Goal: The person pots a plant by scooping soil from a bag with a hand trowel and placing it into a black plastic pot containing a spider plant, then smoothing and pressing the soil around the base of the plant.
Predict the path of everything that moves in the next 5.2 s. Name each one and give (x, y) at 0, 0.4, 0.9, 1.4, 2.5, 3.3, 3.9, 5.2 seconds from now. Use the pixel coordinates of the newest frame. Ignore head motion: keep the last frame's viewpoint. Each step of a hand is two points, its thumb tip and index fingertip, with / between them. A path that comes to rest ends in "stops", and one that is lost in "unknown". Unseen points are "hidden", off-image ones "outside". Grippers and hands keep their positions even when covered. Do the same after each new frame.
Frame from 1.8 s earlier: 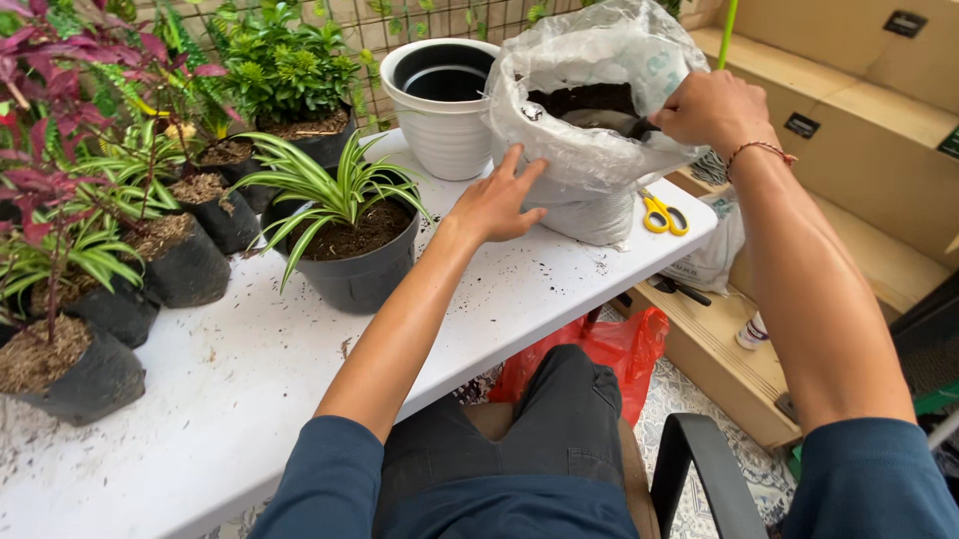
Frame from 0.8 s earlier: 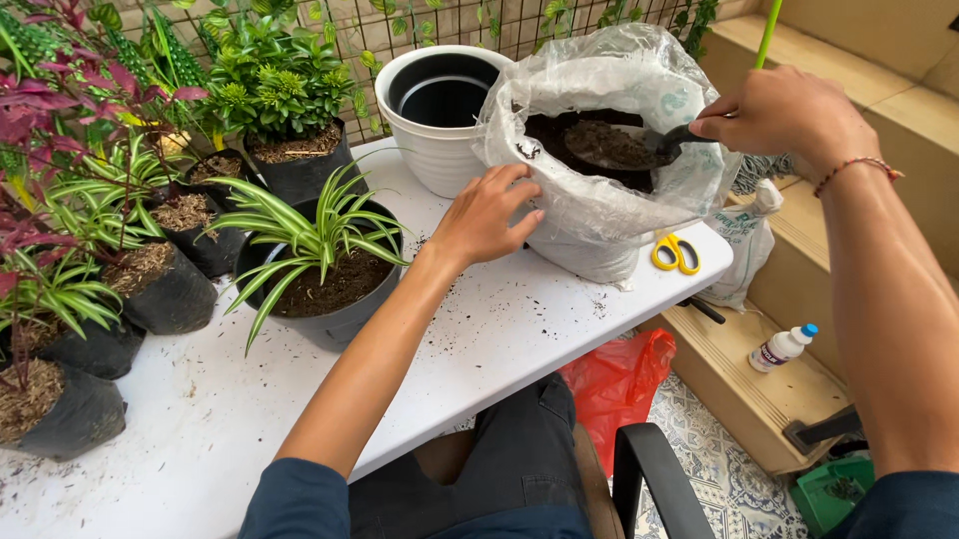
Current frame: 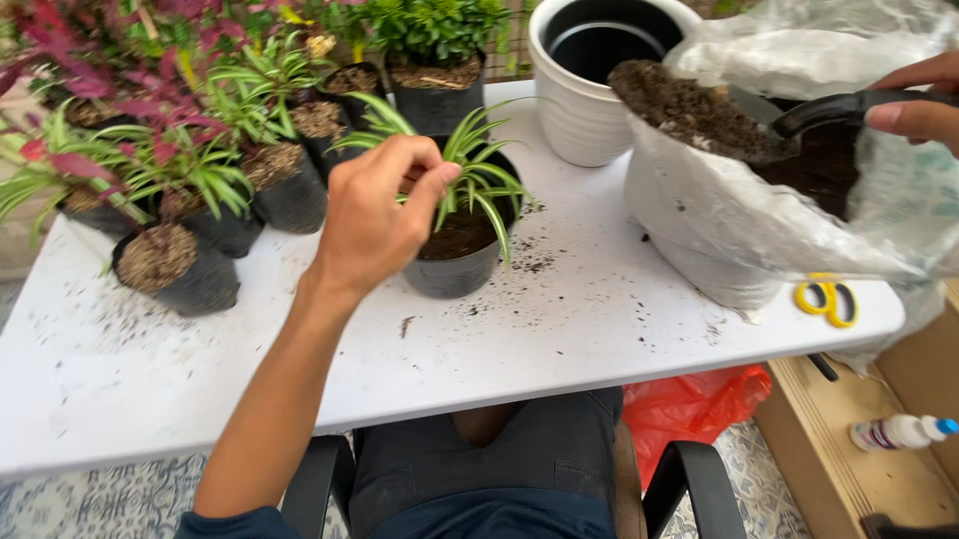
hand trowel with black handle: (782, 126) (620, 172) (575, 206) (538, 197) (508, 144) (510, 147) (476, 144) (485, 139)
left hand: (457, 172)/(446, 177) (377, 238)/(391, 220) (398, 250)/(403, 224) (413, 249)/(419, 219) (400, 225)/(406, 211) (375, 215)/(398, 194) (367, 213)/(380, 190) (380, 221)/(379, 191)
right hand: (880, 106)/(880, 81) (671, 145)/(664, 126) (617, 175)/(607, 165) (543, 165)/(562, 156) (550, 52)/(584, 53) (568, 54)/(583, 51) (529, 70)/(560, 74) (540, 81)/(562, 47)

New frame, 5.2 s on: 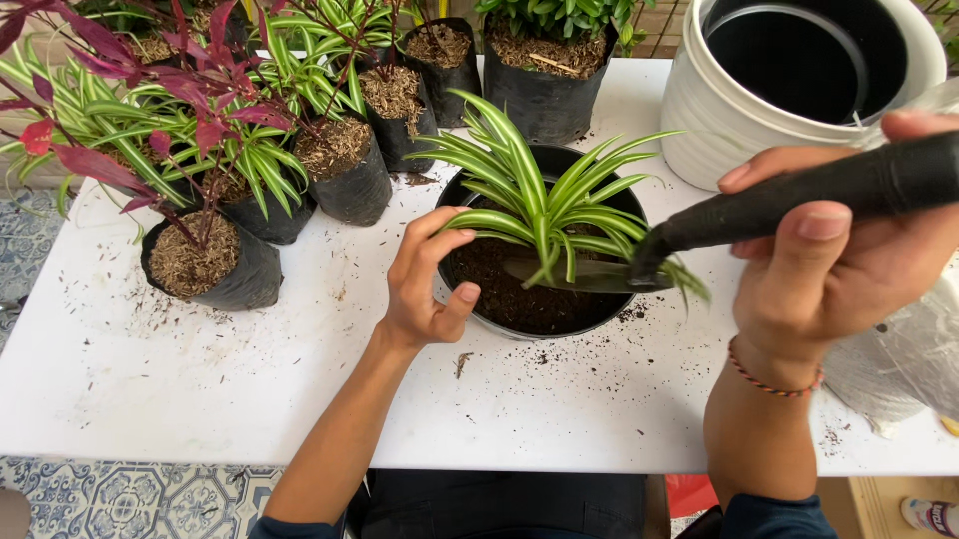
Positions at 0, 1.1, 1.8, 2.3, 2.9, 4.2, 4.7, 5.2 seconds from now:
hand trowel with black handle: (667, 243) (692, 232) (706, 233) (706, 223) (675, 220) (714, 233) (694, 234) (702, 233)
black plastic pot with spider plant: (541, 247) (541, 247) (541, 247) (541, 247) (530, 244) (518, 248) (527, 231) (528, 226)
left hand: (466, 284)/(466, 233) (471, 293)/(471, 227) (472, 298)/(473, 238) (546, 347)/(531, 307) (486, 339)/(486, 338) (449, 288)/(414, 219) (434, 214)/(423, 241) (514, 314)/(492, 310)
right hand: (822, 200)/(853, 125) (884, 192)/(945, 85) (792, 263)/(895, 156) (715, 204)/(804, 175) (681, 269)/(721, 217) (784, 191)/(829, 165) (759, 200)/(806, 173) (783, 183)/(821, 164)

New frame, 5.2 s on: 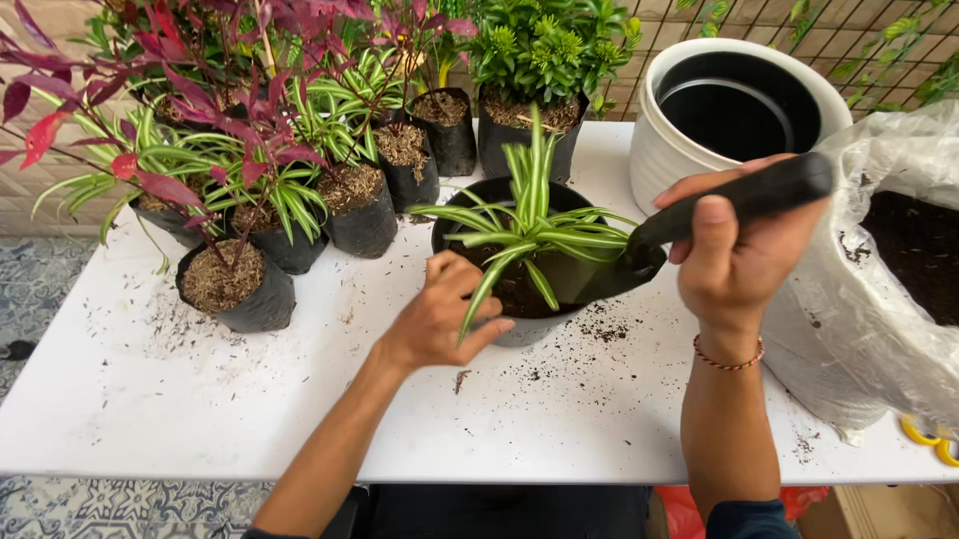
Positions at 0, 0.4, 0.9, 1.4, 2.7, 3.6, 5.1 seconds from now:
hand trowel with black handle: (652, 237) (605, 245) (589, 254) (623, 241) (607, 211) (619, 206) (612, 225)
black plastic pot with spider plant: (518, 259) (509, 260) (514, 258) (515, 256) (507, 243) stops
left hand: (509, 323)/(489, 322) (503, 323)/(479, 298) (484, 322)/(451, 262) (477, 305)/(480, 318) (456, 304)/(450, 274) (443, 271)/(436, 250) (500, 318)/(480, 295)
right hand: (702, 195)/(729, 183) (673, 194)/(712, 192) (611, 206)/(650, 216) (678, 180)/(708, 170) (627, 221)/(644, 160) (644, 210)/(647, 182) (598, 216)/(638, 180)

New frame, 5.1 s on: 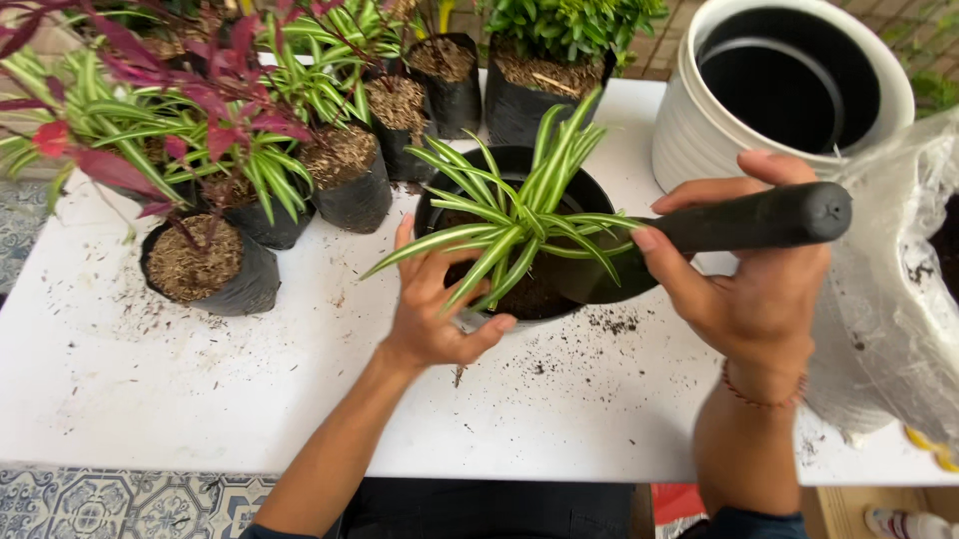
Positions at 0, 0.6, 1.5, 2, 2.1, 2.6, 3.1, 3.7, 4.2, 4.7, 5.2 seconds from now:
hand trowel with black handle: (662, 240) (647, 229) (662, 222) (636, 222) (648, 217) (624, 235) (614, 236) (648, 216) (677, 218) (646, 239) (658, 243)
black plastic pot with spider plant: (517, 240) (540, 242) (517, 245) stops
left hand: (515, 329)/(492, 298) (468, 259)/(471, 193) (461, 306)/(459, 290) (464, 291)/(396, 246) (465, 284)/(413, 237) (448, 271)/(418, 208) (456, 261)/(431, 211) (451, 267)/(449, 224) (452, 272)/(437, 228) (453, 270)/(444, 238) (418, 270)/(424, 256)
right hand: (646, 226)/(703, 187) (637, 250)/(684, 202) (652, 249)/(703, 195) (624, 247)/(663, 203) (630, 247)/(676, 202) (612, 267)/(636, 230) (598, 253)/(612, 201) (636, 223)/(687, 188) (651, 228)/(688, 196) (646, 198)/(692, 208) (672, 215)/(755, 201)

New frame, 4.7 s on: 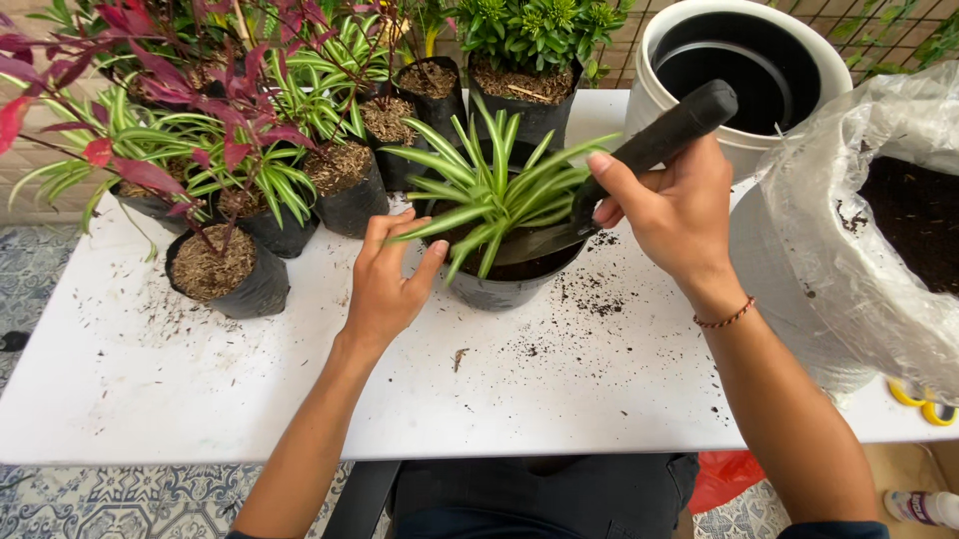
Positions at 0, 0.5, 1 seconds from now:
hand trowel with black handle: (596, 195) (605, 196) (897, 185)
left hand: (439, 246)/(431, 221) (408, 247)/(413, 234) (570, 257)/(573, 239)
right hand: (592, 159)/(631, 165) (614, 170)/(678, 151) outside

